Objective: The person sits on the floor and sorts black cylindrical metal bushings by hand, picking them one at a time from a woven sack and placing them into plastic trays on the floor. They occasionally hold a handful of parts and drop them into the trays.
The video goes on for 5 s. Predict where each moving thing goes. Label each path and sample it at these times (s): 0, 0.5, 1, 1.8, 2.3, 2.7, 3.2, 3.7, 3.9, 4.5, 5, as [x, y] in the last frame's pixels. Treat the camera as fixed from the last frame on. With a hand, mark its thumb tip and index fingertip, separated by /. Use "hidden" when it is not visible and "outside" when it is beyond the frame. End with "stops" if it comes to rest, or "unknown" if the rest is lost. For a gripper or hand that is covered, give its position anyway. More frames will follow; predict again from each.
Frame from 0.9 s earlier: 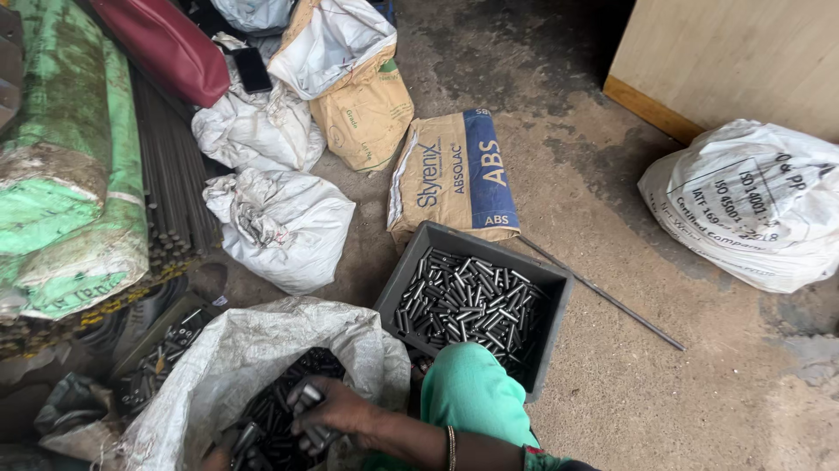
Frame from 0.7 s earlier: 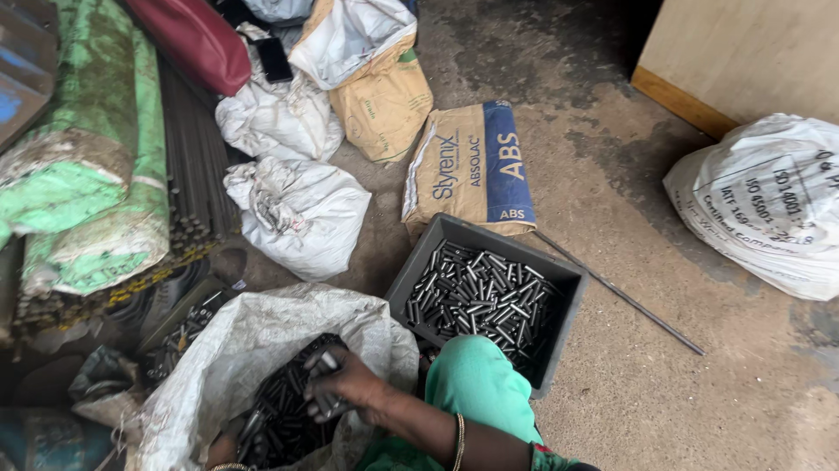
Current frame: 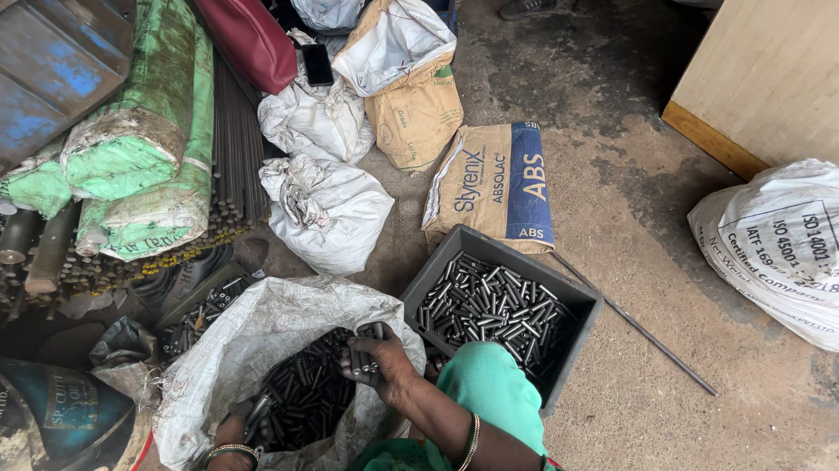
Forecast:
handful of black metal bushings: [364, 357] [366, 357] [363, 360] [364, 364] [357, 362] [353, 359] [361, 359] [371, 362] [375, 364] [389, 366] [395, 381]
handful of black metal bushings: [258, 417] [260, 425] [259, 419] [260, 422] [254, 421] [251, 416] [255, 417] [266, 415] [270, 411] [282, 402] [309, 389]
left hand: [254, 384]/[264, 387] [252, 391]/[262, 393] [250, 392]/[259, 393] [251, 389]/[262, 389] [248, 389]/[256, 390] [249, 381]/[258, 384] [252, 383]/[261, 387] [257, 385]/[266, 387] [262, 382]/[269, 385] [278, 374]/[285, 371] [302, 371]/[312, 365]
right hand: [350, 342]/[359, 333] [351, 344]/[361, 334] [350, 346]/[362, 336] [350, 348]/[362, 339] [344, 349]/[357, 339] [340, 348]/[353, 336] [347, 346]/[359, 336] [355, 349]/[366, 340] [359, 351]/[371, 341] [373, 355]/[383, 346] [378, 373]/[386, 356]

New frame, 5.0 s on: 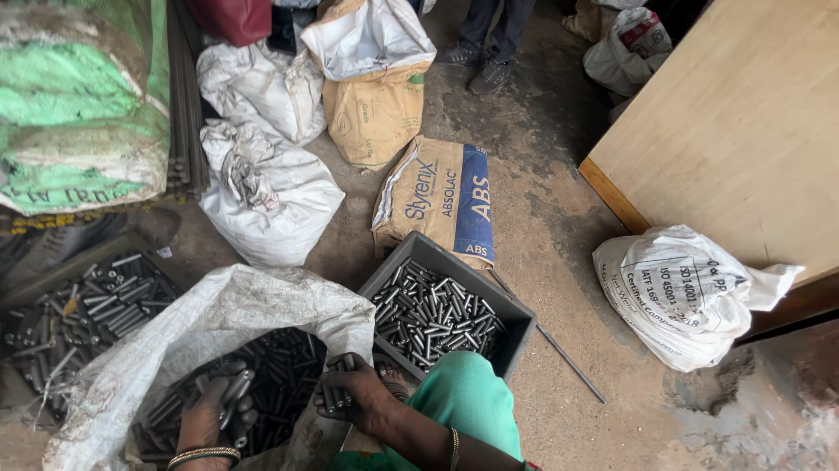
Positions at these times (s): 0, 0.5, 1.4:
handful of black metal bushings: [340, 389] [313, 421] [303, 436]
handful of black metal bushings: [235, 396] [246, 417] [233, 426]
left hand: [229, 375]/[241, 369] [241, 397]/[254, 382] [233, 417]/[242, 406]
right hand: [323, 380]/[330, 361] [294, 423]/[300, 402] [289, 453]/[292, 434]

